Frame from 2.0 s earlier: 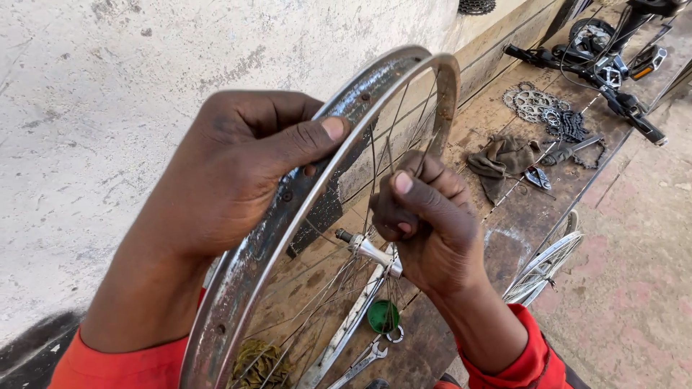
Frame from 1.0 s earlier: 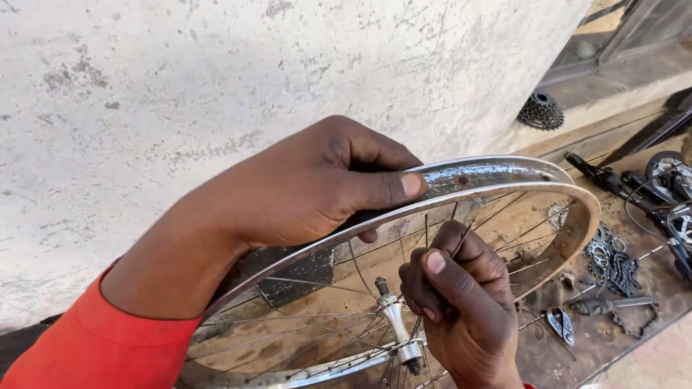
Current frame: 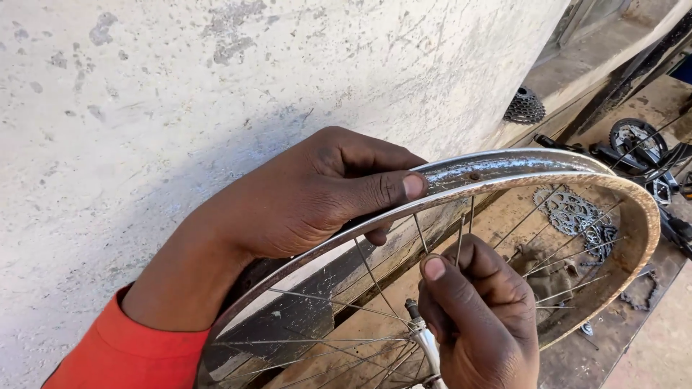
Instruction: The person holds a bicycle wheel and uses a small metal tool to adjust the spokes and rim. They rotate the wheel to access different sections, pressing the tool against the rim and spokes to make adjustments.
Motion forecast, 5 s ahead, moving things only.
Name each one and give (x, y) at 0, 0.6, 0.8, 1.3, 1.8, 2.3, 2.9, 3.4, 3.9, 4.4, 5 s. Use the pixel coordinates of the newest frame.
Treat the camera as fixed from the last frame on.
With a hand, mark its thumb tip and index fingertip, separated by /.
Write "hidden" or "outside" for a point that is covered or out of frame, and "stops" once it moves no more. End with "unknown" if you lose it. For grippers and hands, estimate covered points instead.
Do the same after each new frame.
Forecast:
metal spoked bicycle wheel without tire: (416, 308) (399, 300) (402, 309) (420, 350) outside outside outside outside outside outside outside
left hand: (426, 186)/(444, 213) (410, 180)/(425, 215) (413, 189)/(424, 228) (445, 245)/(447, 285) (550, 378)/(562, 379) outside outside outside outside outside outside
right hand: (432, 261)/(447, 289) (426, 257)/(437, 283) (429, 263)/(442, 292) (445, 305)/(459, 329) outside outside outside outside outside outside outside

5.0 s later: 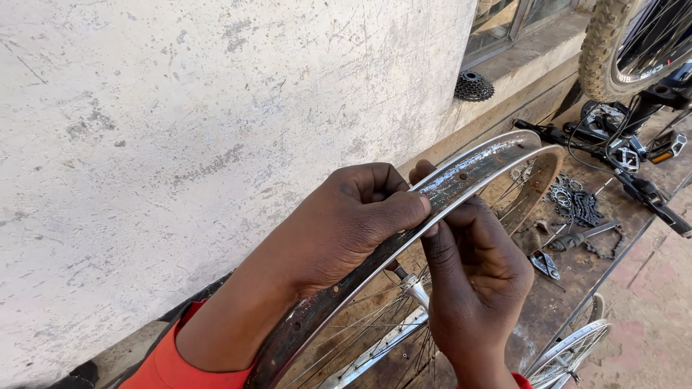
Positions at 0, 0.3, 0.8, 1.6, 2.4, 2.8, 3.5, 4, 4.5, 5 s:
metal spoked bicycle wheel without tire: (407, 281) (400, 281) (398, 279) (398, 278) (390, 280) (387, 284) (390, 311) (394, 316) (405, 308) (415, 305)
left hand: (427, 204)/(404, 220) (423, 201)/(388, 225) (422, 198)/(389, 220) (414, 203)/(384, 218) (401, 184)/(377, 220) (399, 190)/(381, 221) (412, 193)/(393, 214) (431, 200)/(403, 230) (434, 207)/(400, 254) (423, 228)/(436, 263)
right hand: (423, 220)/(418, 216) (418, 217)/(430, 217) (420, 211)/(425, 241) (418, 211)/(420, 235) (418, 211)/(425, 228) (426, 209)/(428, 224) (430, 215)/(428, 239) (438, 223)/(430, 248) (442, 247)/(459, 248) (471, 224)/(465, 241)

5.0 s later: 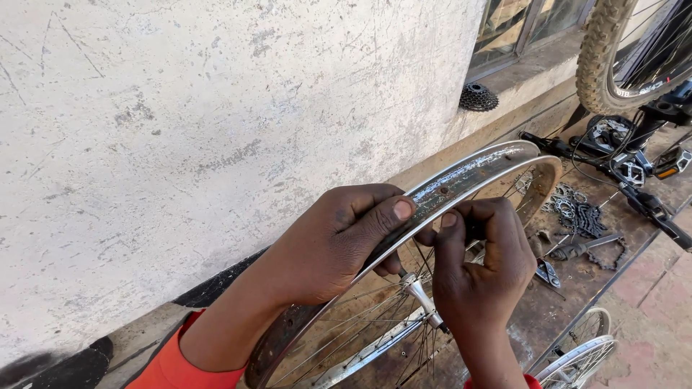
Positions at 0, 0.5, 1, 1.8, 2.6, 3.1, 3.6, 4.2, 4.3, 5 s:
metal spoked bicycle wheel without tire: (405, 276) (356, 291) (360, 291) (385, 303) (383, 306) (367, 302) (366, 309) (381, 322) (390, 323) (415, 317)
left hand: (413, 203)/(426, 239) (302, 231)/(305, 269) (354, 349)/(374, 322) (390, 269)/(389, 267) (356, 259)/(362, 237) (332, 266)/(330, 226) (354, 265)/(326, 243) (379, 266)/(352, 250) (388, 261)/(365, 245) (414, 252)/(403, 228)
right hand: (459, 209)/(454, 224) (391, 218)/(384, 223) (388, 249)/(383, 252) (414, 278)/(416, 281) outside outside outside outside outside (505, 181)/(509, 181)

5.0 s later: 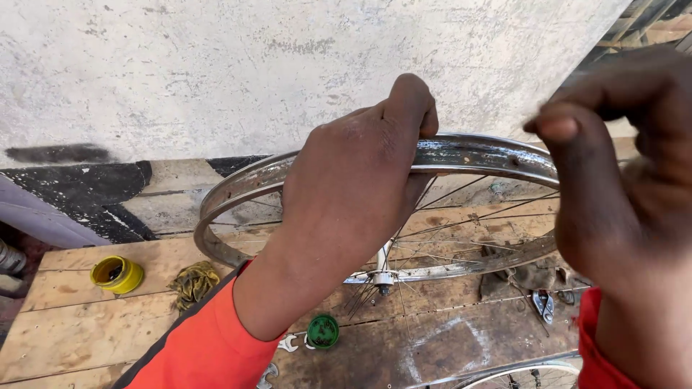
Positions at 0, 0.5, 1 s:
metal spoked bicycle wheel without tire: (389, 221) (357, 209) (389, 190)
small metal spoke nipple: (530, 126) (420, 131) (445, 126)
left hand: (417, 174)/(415, 132) (399, 137)/(375, 131) (436, 162)/(397, 138)
right hand: (532, 129)/(536, 134) (432, 114)/(437, 134) (458, 113)/(459, 138)

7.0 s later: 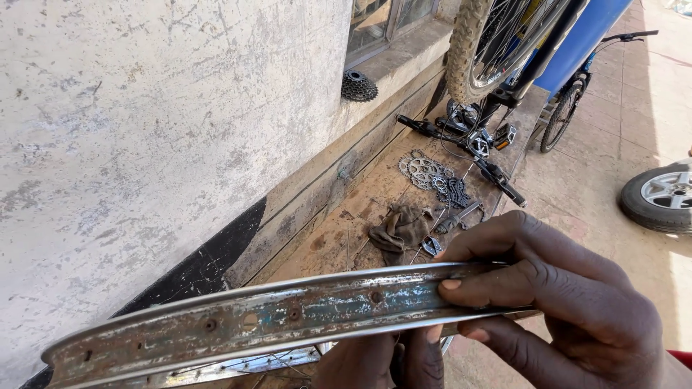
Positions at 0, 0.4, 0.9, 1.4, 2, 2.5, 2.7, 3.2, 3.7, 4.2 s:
metal spoked bicycle wheel without tire: (303, 340) (302, 318) (294, 319) (292, 324) (291, 330) (287, 334) stops
left hand: (423, 349)/(427, 326) (405, 288)/(420, 273) (405, 285)/(427, 279) (403, 293)/(423, 279) (406, 296)/(422, 286) (400, 295)/(418, 289) (400, 295)/(417, 283) (406, 303)/(418, 302) (403, 299)/(424, 288) (407, 301)/(430, 292)
right hand: (470, 331)/(443, 293) (461, 298)/(434, 261) (458, 290)/(433, 253) (460, 293)/(439, 250) (456, 295)/(437, 257) (456, 299)/(434, 263) (456, 300)/(436, 267) (459, 304)/(435, 269) (457, 303)/(437, 269) (460, 296)/(438, 260)

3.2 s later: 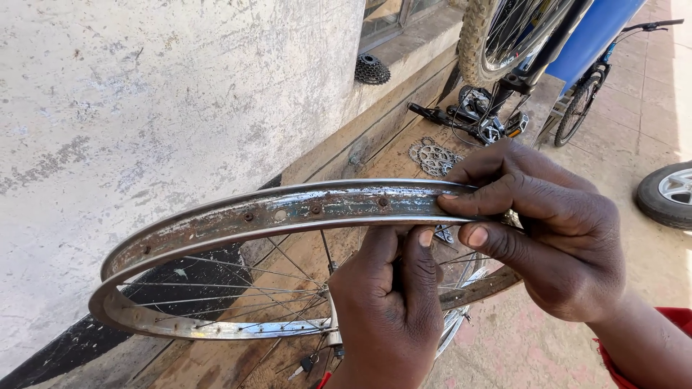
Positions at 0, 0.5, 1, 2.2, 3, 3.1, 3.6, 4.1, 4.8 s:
metal spoked bicycle wheel without tire: (316, 265) (315, 264) (315, 264) (315, 266) (322, 270) (319, 276) (323, 274) (323, 287) (326, 301)
left hand: (420, 234)/(430, 238) (418, 232)/(437, 225) (421, 233)/(441, 229) (424, 233)/(442, 226) (443, 229)/(439, 219) (441, 237)/(435, 224) (445, 237)/(451, 239) (444, 257)/(447, 263) (448, 274)/(451, 283)
right hand: (468, 233)/(447, 207) (466, 232)/(448, 208) (469, 228)/(450, 201) (469, 230)/(452, 205) (477, 241)/(460, 217) (476, 249)/(456, 222) (484, 247)/(471, 199) (488, 269)/(473, 218) (494, 288)/(481, 236)

